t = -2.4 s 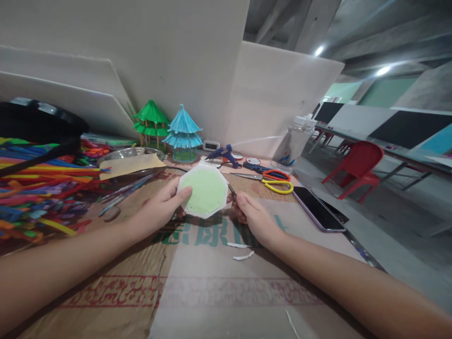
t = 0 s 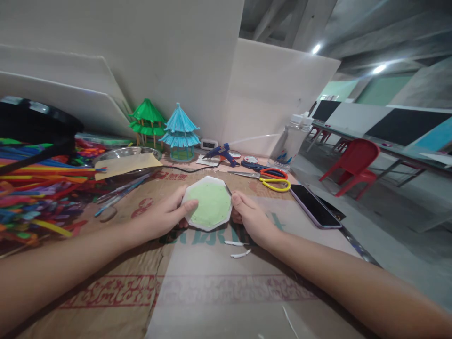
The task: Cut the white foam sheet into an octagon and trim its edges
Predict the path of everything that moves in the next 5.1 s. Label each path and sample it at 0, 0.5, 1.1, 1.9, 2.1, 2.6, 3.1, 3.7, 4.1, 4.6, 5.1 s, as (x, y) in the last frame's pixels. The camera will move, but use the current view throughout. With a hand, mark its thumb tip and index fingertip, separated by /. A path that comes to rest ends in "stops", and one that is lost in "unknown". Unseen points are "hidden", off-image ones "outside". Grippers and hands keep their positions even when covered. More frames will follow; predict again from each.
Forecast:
green and white foam octagon: (208, 203) (207, 204) (208, 206) (196, 183) (197, 184) (198, 181) (198, 198) (201, 198) (201, 198) (201, 198) (206, 195)
small dark metal snips: (230, 193) (230, 193) (231, 194) (232, 204) (231, 205) (233, 207) (222, 221) (237, 199) (240, 190) stops
thin white foam strip: (234, 243) (234, 243) (234, 243) (234, 243) (234, 243) (234, 243) (234, 243) (234, 243) (245, 247) hidden hidden
curved white foam strip: (241, 255) (241, 255) (241, 255) (241, 255) (241, 255) (241, 255) (241, 255) (241, 255) (250, 252) hidden hidden
thin white foam strip: hidden hidden hidden (228, 203) (228, 204) (226, 205) (216, 225) (236, 237) (239, 250) hidden hidden
left hand: (199, 202)/(197, 202) (200, 201)/(197, 202) (201, 204)/(197, 207) (191, 182)/(190, 182) (191, 183)/(190, 184) (192, 183)/(190, 184) (195, 196)/(198, 186) (208, 213)/(206, 219) (240, 256)/(235, 243) outside/(295, 286) (206, 215)/(205, 177)
right hand: (231, 192)/(233, 207) (230, 192)/(234, 206) (230, 193)/(234, 206) (230, 208)/(223, 189) (228, 211)/(229, 204) (227, 214)/(221, 195) (230, 220)/(216, 205) (234, 202)/(228, 195) (235, 194)/(231, 192) stops

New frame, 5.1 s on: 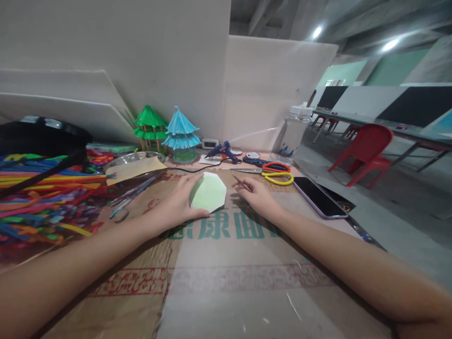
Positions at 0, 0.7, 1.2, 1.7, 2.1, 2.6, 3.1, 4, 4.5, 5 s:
green and white foam octagon: (208, 193) (207, 189) (209, 199) (202, 185) (202, 184) (203, 185) (205, 188) (204, 187) (206, 188) (209, 192)
small dark metal snips: (242, 184) (237, 194) (242, 184) (237, 189) (232, 191) (231, 189) (232, 188) stops
left hand: (210, 212)/(206, 176) (205, 190)/(205, 188) (206, 196)/(202, 190) (197, 182)/(198, 182) (198, 181)/(199, 180) (199, 181)/(200, 179) (202, 184)/(205, 179) (200, 183)/(204, 179) (201, 184)/(205, 179) (206, 191)/(208, 188)
right hand: (235, 187)/(233, 187) (222, 202)/(227, 205) (232, 188)/(232, 194) (238, 181)/(230, 194) (232, 185)/(227, 198) (232, 186)/(229, 199) (231, 187)/(231, 199) (232, 186)/(229, 199) (233, 186)/(229, 199) (234, 186)/(238, 204)

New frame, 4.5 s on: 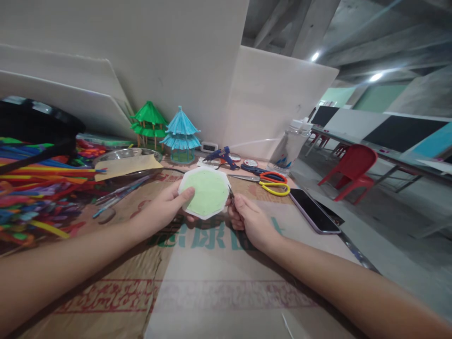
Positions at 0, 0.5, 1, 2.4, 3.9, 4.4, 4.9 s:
green and white foam octagon: (204, 193) (207, 198) (209, 198) (211, 204) (201, 187) (209, 201) (204, 188)
small dark metal snips: (232, 193) (233, 192) (233, 192) (236, 192) (230, 203) (247, 193) (237, 194)
left hand: (200, 189)/(203, 183) (205, 197)/(206, 193) (207, 197)/(208, 193) (209, 204)/(209, 199) (201, 187)/(199, 187) (205, 204)/(202, 197) (202, 191)/(201, 185)
right hand: (233, 193)/(227, 206) (235, 194)/(236, 212) (233, 193)/(236, 210) (238, 190)/(237, 204) (226, 217)/(236, 206) (232, 196)/(233, 203) (240, 190)/(228, 199)

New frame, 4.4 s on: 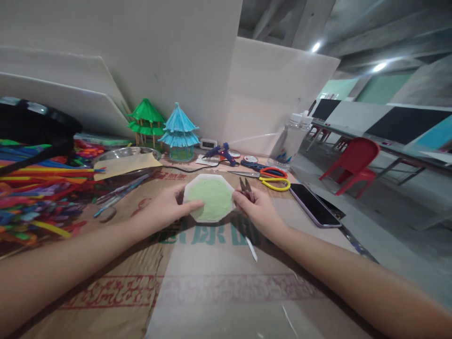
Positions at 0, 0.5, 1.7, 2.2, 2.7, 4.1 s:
green and white foam octagon: (209, 198) (203, 185) (205, 190) stops
small dark metal snips: (246, 189) (236, 191) (233, 191) (233, 190) hidden (232, 192)
left hand: (204, 201)/(202, 194) (201, 188)/(201, 182) (203, 191)/(203, 184) stops
right hand: (231, 192)/(233, 199) (239, 186)/(228, 196) (235, 190)/(236, 208) (234, 190)/(233, 205) unknown

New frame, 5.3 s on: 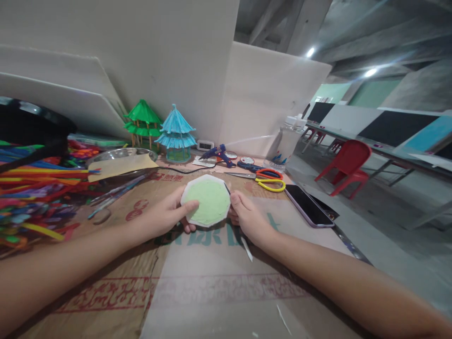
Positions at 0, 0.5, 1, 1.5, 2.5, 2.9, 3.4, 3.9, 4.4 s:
green and white foam octagon: (206, 201) (205, 206) (206, 204) (201, 193) (194, 185) (197, 186) (202, 194) (196, 183) (196, 185)
small dark metal snips: (229, 191) (228, 192) (229, 192) (229, 190) (234, 175) (247, 205) (230, 185) (225, 184) (222, 187)
left hand: (204, 202)/(202, 190) (205, 205)/(204, 195) (205, 204)/(205, 194) (200, 194)/(198, 188) (193, 185)/(189, 185) (197, 192)/(193, 184) (200, 194)/(200, 191) (194, 186)/(192, 178) (194, 186)/(192, 177)
right hand: (230, 192)/(233, 207) (229, 191)/(230, 205) (229, 192)/(228, 203) (232, 191)/(226, 198) (240, 177)/(237, 178) (242, 214)/(237, 216) (215, 191)/(217, 193) (225, 183)/(221, 193) (224, 185)/(220, 199)

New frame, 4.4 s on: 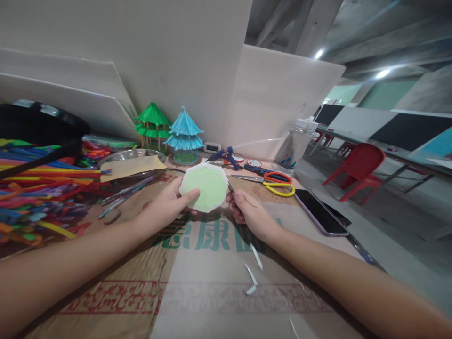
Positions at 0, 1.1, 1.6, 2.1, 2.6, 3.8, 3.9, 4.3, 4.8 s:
green and white foam octagon: (204, 187) (206, 191) (207, 192) (206, 192) (208, 197) (210, 202) (210, 203) (203, 188) (201, 188)
small dark metal snips: (232, 190) (232, 190) (232, 189) (231, 189) (231, 190) (232, 190) (233, 190) (239, 185) (251, 214)
left hand: (204, 189)/(200, 179) (206, 194)/(203, 180) (206, 195)/(204, 182) (206, 193)/(203, 181) (209, 199)/(207, 186) (208, 205)/(207, 188) (208, 206)/(208, 188) (205, 193)/(202, 178) (205, 191)/(202, 178)

